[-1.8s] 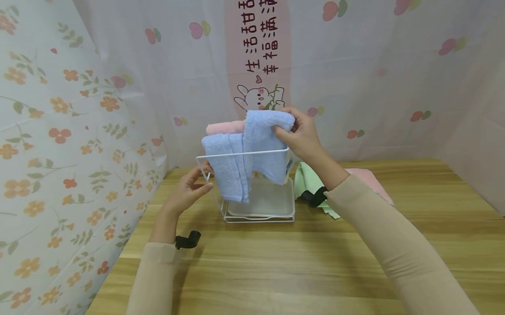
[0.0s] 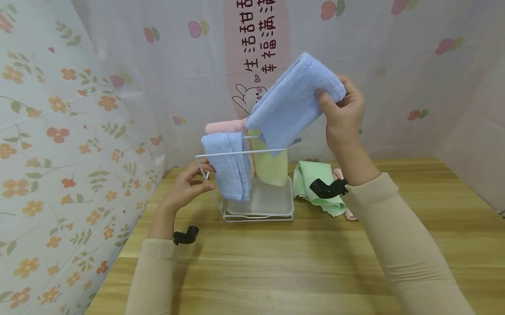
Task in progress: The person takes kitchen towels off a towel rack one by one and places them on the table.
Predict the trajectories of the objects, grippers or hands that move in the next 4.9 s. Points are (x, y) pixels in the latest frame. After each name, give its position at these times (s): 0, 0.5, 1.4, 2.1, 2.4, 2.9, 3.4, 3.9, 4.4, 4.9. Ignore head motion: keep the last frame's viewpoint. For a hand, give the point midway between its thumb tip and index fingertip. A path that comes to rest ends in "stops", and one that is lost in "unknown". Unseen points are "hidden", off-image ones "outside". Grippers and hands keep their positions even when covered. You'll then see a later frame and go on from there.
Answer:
light blue towel: (294, 101) (319, 93) (356, 146) (394, 177) (402, 181) (409, 185) (409, 185) (406, 187) (407, 190) (412, 193)
right hand: (323, 87) (351, 77) (370, 110) (399, 146) (407, 150) (410, 156) (408, 158) (405, 160) (406, 165) (415, 179)

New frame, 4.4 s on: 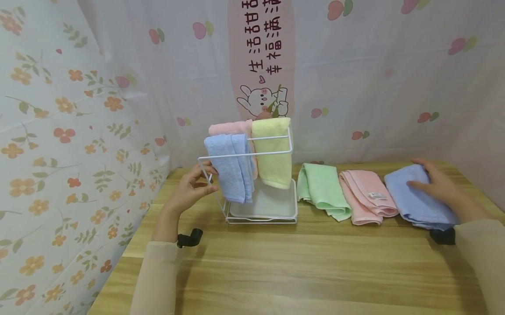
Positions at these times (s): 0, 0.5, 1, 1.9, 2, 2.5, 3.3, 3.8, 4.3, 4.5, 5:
right hand: (415, 169) (424, 183) (414, 187) (416, 189) (416, 189) (421, 187) (395, 179) (361, 168) (324, 144) (309, 137) (269, 133)

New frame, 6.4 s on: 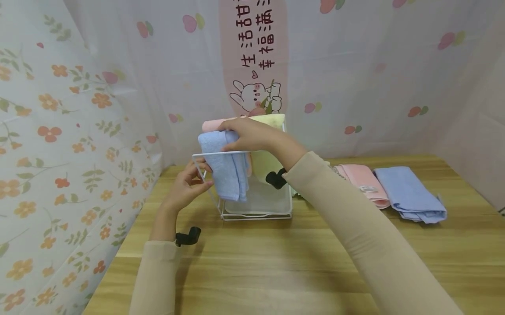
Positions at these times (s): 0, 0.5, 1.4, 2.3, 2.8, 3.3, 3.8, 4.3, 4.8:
light blue towel: (226, 164) (227, 163) (230, 159) (226, 153) (224, 150) (226, 146) (235, 140) (244, 137) (259, 129)
right hand: (221, 141) (225, 142) (228, 137) (228, 130) (228, 126) (233, 121) (247, 117) (263, 115) (281, 110)

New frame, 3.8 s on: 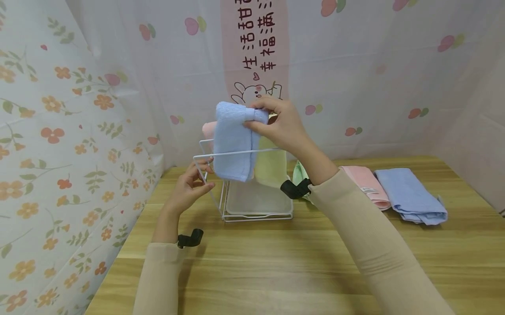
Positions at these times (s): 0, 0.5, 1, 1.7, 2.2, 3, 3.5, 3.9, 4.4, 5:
light blue towel: (237, 141) (245, 138) (261, 130) (288, 109) (311, 98) (339, 113) (343, 145) (341, 170) (339, 192) (334, 219)
right hand: (249, 118) (265, 116) (283, 112) (322, 94) (349, 86) (372, 96) (363, 122) (356, 145) (347, 166) (338, 190)

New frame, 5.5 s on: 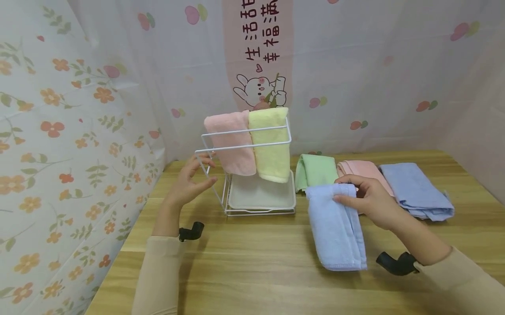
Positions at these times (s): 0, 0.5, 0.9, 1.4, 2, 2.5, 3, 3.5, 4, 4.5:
light blue towel: (336, 227) (335, 217) (335, 220) (335, 229) (335, 233) (335, 236) stops
right hand: (337, 193) (336, 185) (333, 189) (331, 199) (334, 208) (331, 216) (333, 211) (332, 173) (315, 141) (298, 119)

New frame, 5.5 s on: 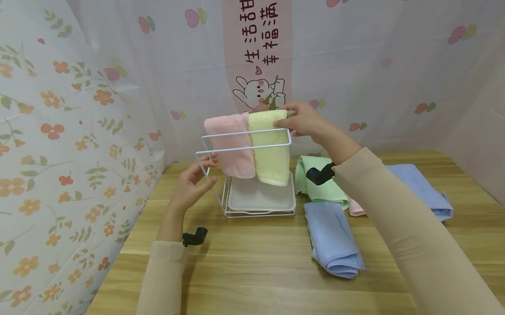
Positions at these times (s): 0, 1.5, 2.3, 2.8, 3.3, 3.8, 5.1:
pale yellow towel: (270, 147) (273, 129) (282, 112) (291, 99) (303, 89) (313, 81) (348, 102)
right hand: (278, 118) (289, 96) (308, 85) (323, 76) (341, 68) (354, 62) (390, 72)

